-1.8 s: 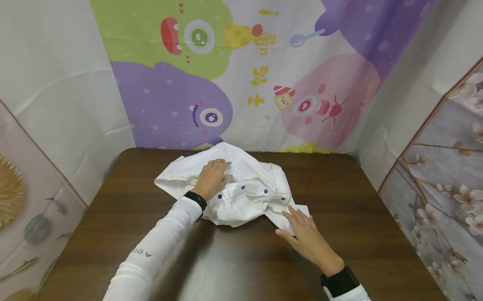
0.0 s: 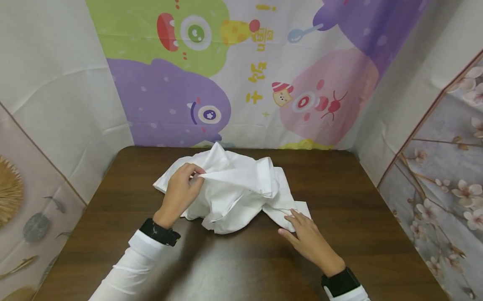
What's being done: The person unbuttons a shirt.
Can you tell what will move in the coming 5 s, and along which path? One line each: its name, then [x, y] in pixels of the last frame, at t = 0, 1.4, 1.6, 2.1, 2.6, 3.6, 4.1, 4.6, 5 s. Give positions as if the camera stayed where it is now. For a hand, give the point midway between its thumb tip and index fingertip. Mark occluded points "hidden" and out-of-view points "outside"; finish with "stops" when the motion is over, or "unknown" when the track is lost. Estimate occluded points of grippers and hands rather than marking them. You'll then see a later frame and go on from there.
white shirt with blue buttons: [230, 189] [223, 199] [223, 200] [224, 200] [228, 206] [229, 212] [233, 215] [233, 209] [234, 207]
left hand: [202, 175] [195, 229] [195, 229] [195, 218] [224, 186] [208, 181] [226, 182] [210, 164] [208, 155]

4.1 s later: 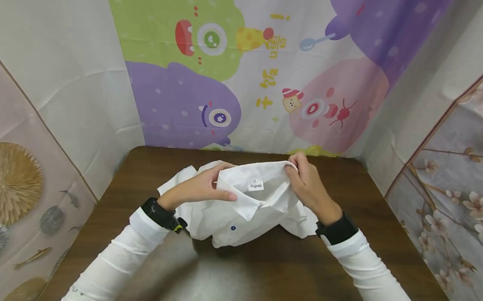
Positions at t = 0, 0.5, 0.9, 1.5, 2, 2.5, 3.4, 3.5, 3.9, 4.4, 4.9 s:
white shirt with blue buttons: [241, 215] [242, 209] [242, 207] [246, 205] [256, 207] [255, 203] [248, 196] [249, 194] [252, 186] [250, 192] [248, 194]
left hand: [235, 182] [221, 164] [219, 155] [217, 167] [214, 184] [201, 160] [191, 140] [195, 139] [207, 140] [193, 174] [200, 179]
right hand: [285, 166] [283, 166] [281, 190] [304, 170] [309, 158] [315, 163] [307, 152] [304, 150] [293, 149] [301, 187] [285, 207]

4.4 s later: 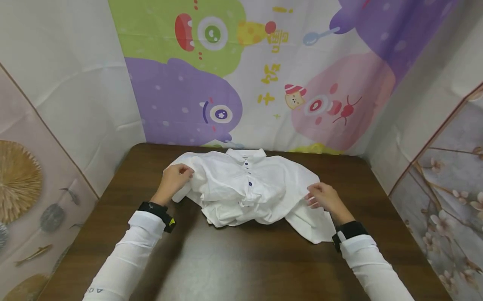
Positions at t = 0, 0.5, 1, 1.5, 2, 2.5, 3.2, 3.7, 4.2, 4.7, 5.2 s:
white shirt with blue buttons: [250, 190] [249, 191] [247, 191] [246, 201] [245, 208] [245, 210] [246, 217] [244, 222] [244, 220] [245, 210] [245, 211]
left hand: [193, 170] [201, 176] [185, 170] [174, 165] [174, 199] [177, 213] [170, 194] [182, 213] [236, 239] [236, 215] [173, 213]
right hand: [302, 185] [285, 205] [297, 198] [317, 182] [316, 213] [304, 234] [321, 207] [315, 224] [265, 247] [268, 224] [321, 232]

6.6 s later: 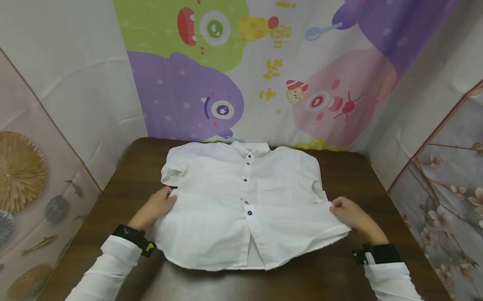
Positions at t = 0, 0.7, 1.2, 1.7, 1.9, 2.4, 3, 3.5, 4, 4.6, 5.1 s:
white shirt with blue buttons: [246, 206] [243, 214] [244, 215] [244, 216] [244, 217] [244, 217] [244, 217] [244, 217] [244, 217] [245, 217] [248, 208]
left hand: [176, 196] [200, 214] [245, 225] [245, 233] [243, 229] [233, 217] [227, 231] [231, 239] [230, 241] [234, 231] [254, 200]
right hand: [325, 205] [323, 272] [334, 265] unknown

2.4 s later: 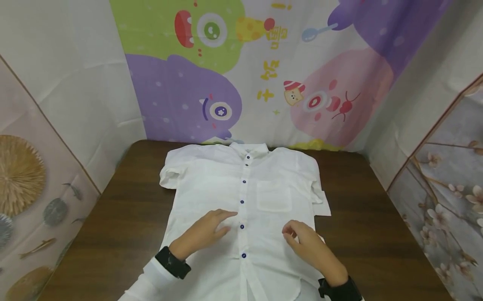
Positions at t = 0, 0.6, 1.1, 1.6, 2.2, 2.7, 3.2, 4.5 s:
white shirt with blue buttons: [243, 217] [243, 217] [243, 217] [243, 218] [243, 217] [247, 208] stops
left hand: [232, 218] [226, 232] [230, 240] [229, 242] [233, 232] [252, 201] [257, 197] [253, 201]
right hand: [279, 230] [248, 238] [238, 250] [241, 250] [247, 243] [255, 201] [261, 196] [257, 199]

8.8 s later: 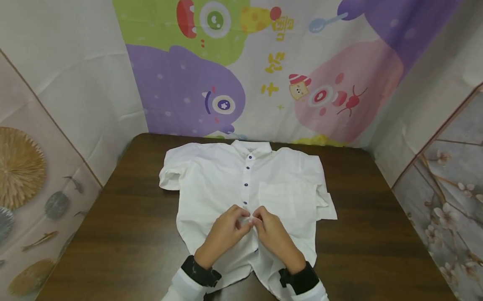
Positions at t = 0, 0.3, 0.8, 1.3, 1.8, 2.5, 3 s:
left hand: [248, 216] [248, 212] [249, 207] [249, 207] [245, 213] [239, 234] [238, 235]
right hand: [250, 215] [253, 210] [250, 203] [253, 202] [258, 208] [265, 218] [242, 213]

